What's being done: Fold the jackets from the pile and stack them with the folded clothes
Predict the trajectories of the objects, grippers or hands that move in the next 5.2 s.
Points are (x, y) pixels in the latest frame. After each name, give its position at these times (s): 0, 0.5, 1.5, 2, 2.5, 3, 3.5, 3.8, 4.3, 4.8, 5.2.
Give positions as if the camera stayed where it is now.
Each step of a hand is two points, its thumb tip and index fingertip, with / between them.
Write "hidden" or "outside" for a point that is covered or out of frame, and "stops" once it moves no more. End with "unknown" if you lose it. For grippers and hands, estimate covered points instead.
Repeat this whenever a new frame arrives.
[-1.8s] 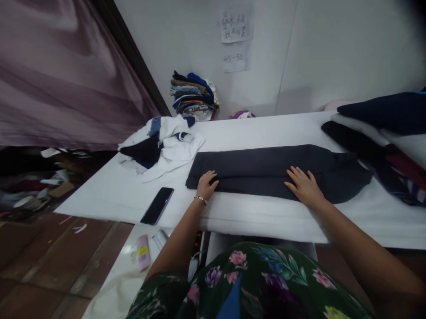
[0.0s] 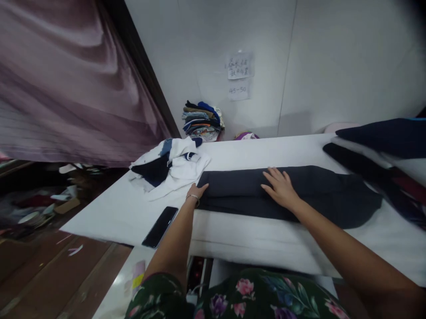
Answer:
dark gray jacket: (274, 191) (274, 191) (274, 191) (274, 191) (274, 191) (274, 191) (265, 189) (262, 188) (260, 189) stops
left hand: (207, 185)/(196, 184) (207, 184)/(199, 183) (237, 184)/(231, 176) unknown
right hand: (263, 186)/(262, 174) (257, 191)/(258, 182) (278, 177)/(280, 174) (299, 175)/(301, 171) (321, 175)/(321, 170) (347, 208)/(345, 198) (333, 201)/(333, 193) (332, 196)/(333, 189) (324, 190)/(325, 181) (313, 184)/(314, 174) (330, 192)/(338, 187)

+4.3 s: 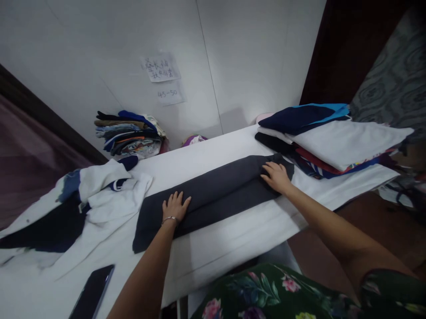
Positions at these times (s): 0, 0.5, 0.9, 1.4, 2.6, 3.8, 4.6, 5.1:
right hand: (261, 175)/(261, 168) (253, 174)/(252, 165) (266, 175)/(271, 169) (268, 170)/(270, 170) (264, 168)/(259, 169) (240, 167)/(244, 163) (216, 190)/(216, 180) (219, 191)/(218, 183)

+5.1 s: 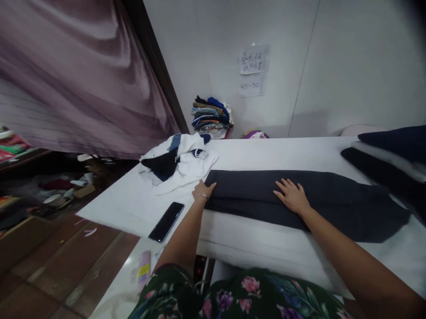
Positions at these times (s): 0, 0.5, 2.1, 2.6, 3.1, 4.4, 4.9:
dark gray jacket: (290, 198) hidden (322, 196) (325, 191) (332, 194) (328, 200) (328, 200)
right hand: (275, 191)/(276, 183) (269, 188)/(271, 180) (335, 182)/(307, 176) unknown

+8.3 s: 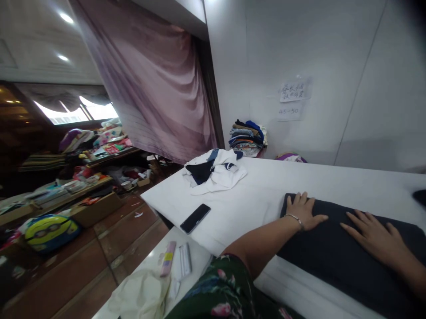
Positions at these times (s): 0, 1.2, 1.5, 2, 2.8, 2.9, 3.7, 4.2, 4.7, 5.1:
dark gray jacket: (346, 253) (330, 238) (334, 236) (335, 239) (310, 233) (308, 233) (311, 240) stops
left hand: (327, 217)/(312, 199) (297, 208)/(289, 204) (302, 209)/(306, 217) (302, 215)/(305, 219) (277, 210)/(278, 214) (276, 210)/(274, 211) (308, 215)/(299, 204) (291, 196)/(284, 197) (297, 200)/(294, 200) (289, 196)/(289, 193)

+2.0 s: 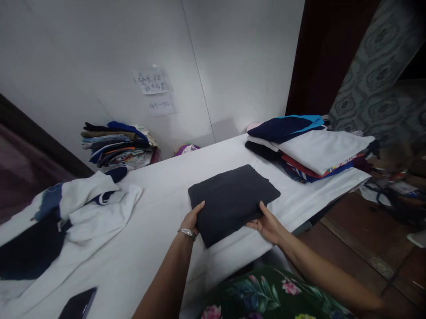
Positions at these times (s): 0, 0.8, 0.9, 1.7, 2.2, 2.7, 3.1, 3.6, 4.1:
dark gray jacket: (230, 202) (218, 210) (218, 210) (222, 212) stops
left hand: (206, 203)/(210, 204) (189, 214)/(191, 215) (187, 214)/(187, 216) (211, 198)/(204, 192) (195, 190)/(192, 193) (201, 191)/(200, 191) (194, 191)/(193, 188) (191, 192)/(192, 194) (188, 193)/(191, 195)
right hand: (258, 201)/(249, 202) (238, 222)/(236, 228) (240, 231)/(237, 238) (222, 187)/(224, 180) (221, 188)/(224, 182) (218, 180)/(221, 179) (219, 179)/(220, 180) (221, 178)/(222, 180) (217, 179)/(217, 178)

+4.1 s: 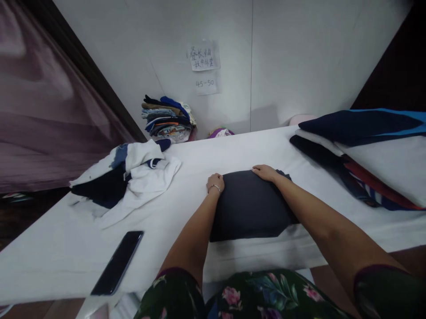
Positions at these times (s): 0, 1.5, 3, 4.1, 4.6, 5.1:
dark gray jacket: (249, 205) (252, 201) (247, 207) outside outside outside
left hand: (221, 176)/(223, 178) (217, 200)/(209, 198) (221, 216)/(227, 216) (413, 112)/(382, 107) (342, 186)/(334, 184) (298, 196)/(297, 196)
right hand: (252, 169)/(251, 168) (307, 214)/(306, 204) (276, 209)/(272, 205) outside outside outside

